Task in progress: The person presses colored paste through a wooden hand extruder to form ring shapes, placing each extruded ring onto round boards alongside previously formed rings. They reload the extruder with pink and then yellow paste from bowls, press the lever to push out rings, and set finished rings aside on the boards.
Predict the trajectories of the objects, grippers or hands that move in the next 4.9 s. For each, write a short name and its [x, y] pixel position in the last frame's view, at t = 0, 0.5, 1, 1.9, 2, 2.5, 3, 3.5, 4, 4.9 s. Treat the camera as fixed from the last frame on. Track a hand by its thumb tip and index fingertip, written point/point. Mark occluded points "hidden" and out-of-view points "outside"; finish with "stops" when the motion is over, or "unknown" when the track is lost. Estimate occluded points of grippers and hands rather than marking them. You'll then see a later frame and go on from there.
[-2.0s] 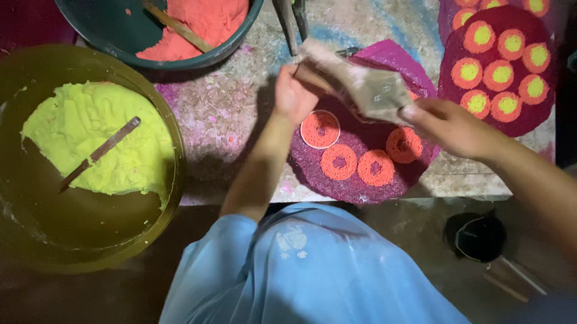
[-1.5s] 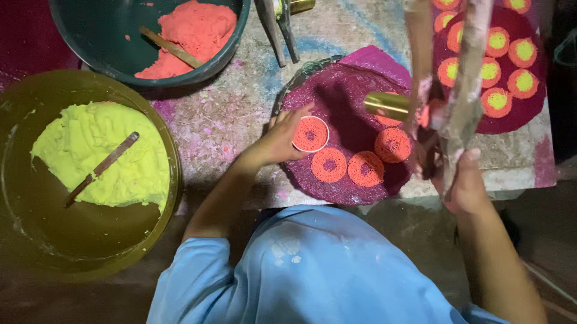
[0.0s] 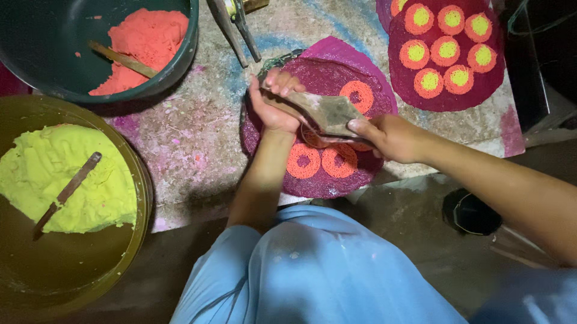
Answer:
wooden extruder with pink paste: [326, 115] [317, 103] [400, 91] [306, 183] [280, 240] [114, 256] [26, 63] [31, 31] [31, 37] [71, 59]
left hand: [251, 75]/[269, 85] [240, 58]/[258, 71] [327, 129]/[317, 87] [320, 193]/[339, 168] [310, 263]/[328, 247] outside/[63, 304] [53, 109]/[75, 102] [67, 51]/[56, 44] [63, 45]/[37, 32] [94, 65]/[92, 32]
right hand: [352, 124]/[370, 150] [341, 116]/[344, 122] [432, 113]/[424, 139] [353, 210]/[369, 182] [336, 241]/[351, 190] [245, 245]/[266, 208] outside [104, 23]/[114, 12] [151, 78]/[150, 67] [91, 73]/[72, 61]

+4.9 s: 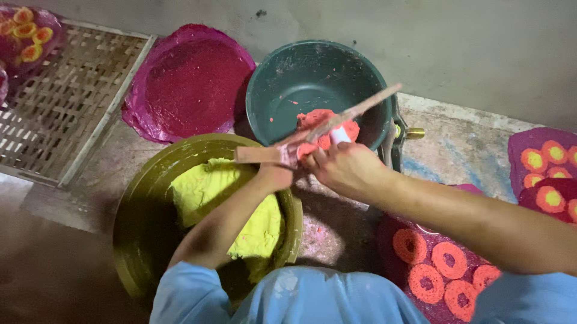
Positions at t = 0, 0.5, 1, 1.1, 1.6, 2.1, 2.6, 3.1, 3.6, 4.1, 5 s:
wooden extruder with pink paste: [298, 144] [275, 116] [277, 106] [269, 105] [284, 131] [264, 104] [242, 109] [351, 181] [403, 310] [494, 266] [571, 305]
pink-stained spatula: hidden [304, 147] [304, 148] [311, 138] [310, 131] [308, 125] stops
left hand: [310, 153]/[322, 134] [293, 132]/[288, 102] [284, 109]/[263, 78] [280, 113]/[272, 82] [293, 137]/[289, 112] [275, 131]/[275, 119] [259, 126]/[256, 115] [326, 215]/[344, 210] [394, 312]/[384, 275] [459, 275]/[480, 241] [385, 269]/[392, 244]
right hand: [327, 167]/[317, 154] [324, 172]/[317, 150] [329, 164]/[322, 150] [339, 153]/[331, 147] [322, 152]/[315, 142] [358, 96]/[354, 74] [313, 120]/[306, 108] [436, 163]/[364, 120] outside outside/[482, 283] outside/[527, 321]

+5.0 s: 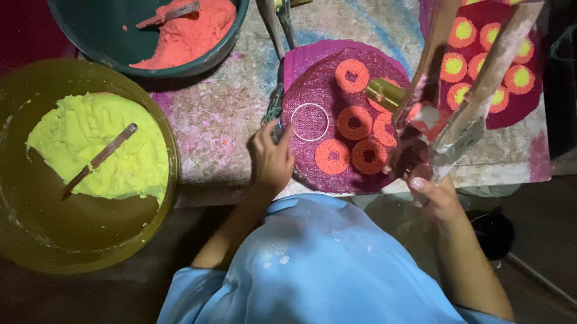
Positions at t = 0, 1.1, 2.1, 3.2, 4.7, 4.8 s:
wooden extruder with pink paste: [437, 121] [327, 153] [317, 104] [429, 86] [323, 73] [327, 66]
thin white ring mold: [309, 121] [309, 121] [309, 121] [299, 126] [306, 92] [306, 92]
left hand: [291, 150]/[288, 122] [224, 101]/[281, 71] [237, 69]/[252, 65] [295, 152]/[299, 99] [243, 30]/[261, 42] [247, 21]/[264, 34]
right hand: [417, 185]/[407, 151] [378, 170]/[347, 184] [339, 118]/[353, 138] [463, 121]/[418, 115] [345, 80]/[359, 103] [346, 75]/[360, 87]

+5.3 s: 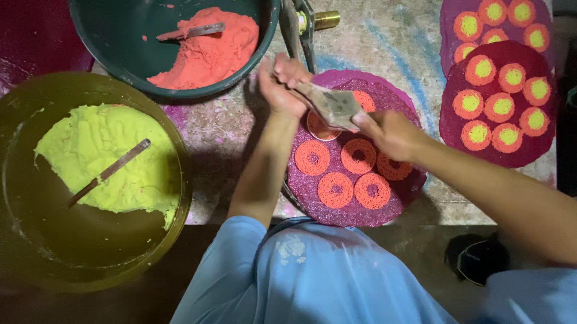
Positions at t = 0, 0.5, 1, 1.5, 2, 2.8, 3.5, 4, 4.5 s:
wooden extruder with pink paste: [334, 108] [438, 93] [476, 119] [388, 23] [404, 126] stops
wooden extruder with yellow paste: [299, 25] [299, 25] [299, 25] [299, 25] [295, 9] [335, 153] [327, 143] [361, 185] [356, 180]
thin white ring mold: [324, 124] [326, 122] [324, 116] [254, 175] [245, 176] stops
left hand: [262, 51]/[277, 70] [331, 141]/[323, 92] [329, 137]/[317, 88] [263, 191]/[240, 155] [257, 189]/[237, 153] [242, 71]/[275, 81] [239, 79]/[268, 95] [291, 115]/[313, 133] [285, 108]/[311, 129]
right hand: [357, 119]/[362, 129] [455, 125]/[426, 138] [469, 147]/[437, 151] [379, 24]/[397, 18] [282, 40]/[318, 7] [375, 144]/[371, 178] [353, 148]/[356, 145] [392, 191]/[395, 205] [384, 184]/[380, 181]

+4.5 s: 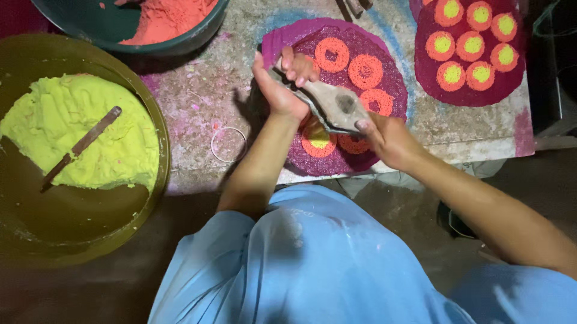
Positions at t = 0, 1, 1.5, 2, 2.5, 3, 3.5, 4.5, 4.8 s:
wooden extruder with yellow paste: [334, 108] [358, 68] [375, 50] [209, 187] [41, 247] [17, 162] outside outside [14, 178]
long dark brown spatula: [82, 147] [82, 147] [82, 147] [82, 147] [82, 147] [82, 147] [76, 127] [129, 158] [60, 131]
left hand: [256, 50]/[284, 70] [287, 6]/[312, 23] [332, 86]/[319, 55] [263, 200]/[267, 195] [16, 306]/[56, 269] [72, 193]/[72, 186] [45, 196]/[4, 196] [24, 189]/outside [71, 168]/[21, 151]
right hand: [363, 122]/[361, 124] [381, 86]/[387, 91] [393, 78]/[390, 89] [289, 183]/[287, 118] [184, 194]/[182, 172] [15, 87]/outside [96, 121]/[91, 117] [148, 138]/[137, 140] [87, 107]/[85, 102]

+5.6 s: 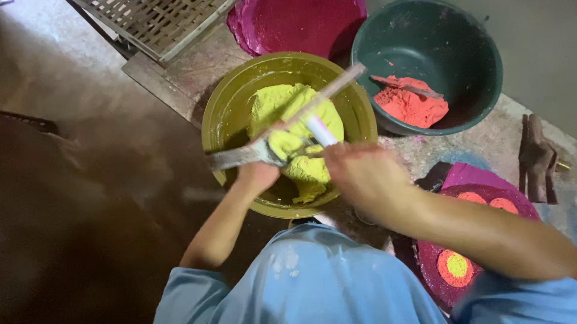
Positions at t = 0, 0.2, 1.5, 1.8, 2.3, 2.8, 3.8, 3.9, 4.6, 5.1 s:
wooden extruder with yellow paste: [284, 140] [262, 115] [274, 143] [281, 138] [253, 119] [268, 108] [514, 295] [503, 282] outside [506, 304]
long dark brown spatula: [316, 149] [314, 125] [308, 155] [299, 148] [285, 138] [302, 156] [330, 187] stops
round board with purple mesh: [478, 236] [478, 236] [478, 236] [478, 236] [478, 236] [478, 236] [478, 236] [478, 236] [457, 247] [539, 264]
left hand: [287, 148]/[286, 127] [271, 130]/[260, 106] [282, 158]/[281, 133] [287, 162]/[282, 122] [266, 134]/[256, 113] [280, 149]/[278, 149] [475, 296]/[482, 254] [471, 288]/[477, 244] [400, 201]/[417, 173] [479, 214]/[525, 203]
right hand: [341, 167]/[337, 155] [352, 156]/[334, 125] [346, 169]/[342, 158] [310, 159]/[309, 146] [301, 154]/[293, 133] [328, 163]/[322, 127] outside/[574, 311] outside/[503, 311] outside outside

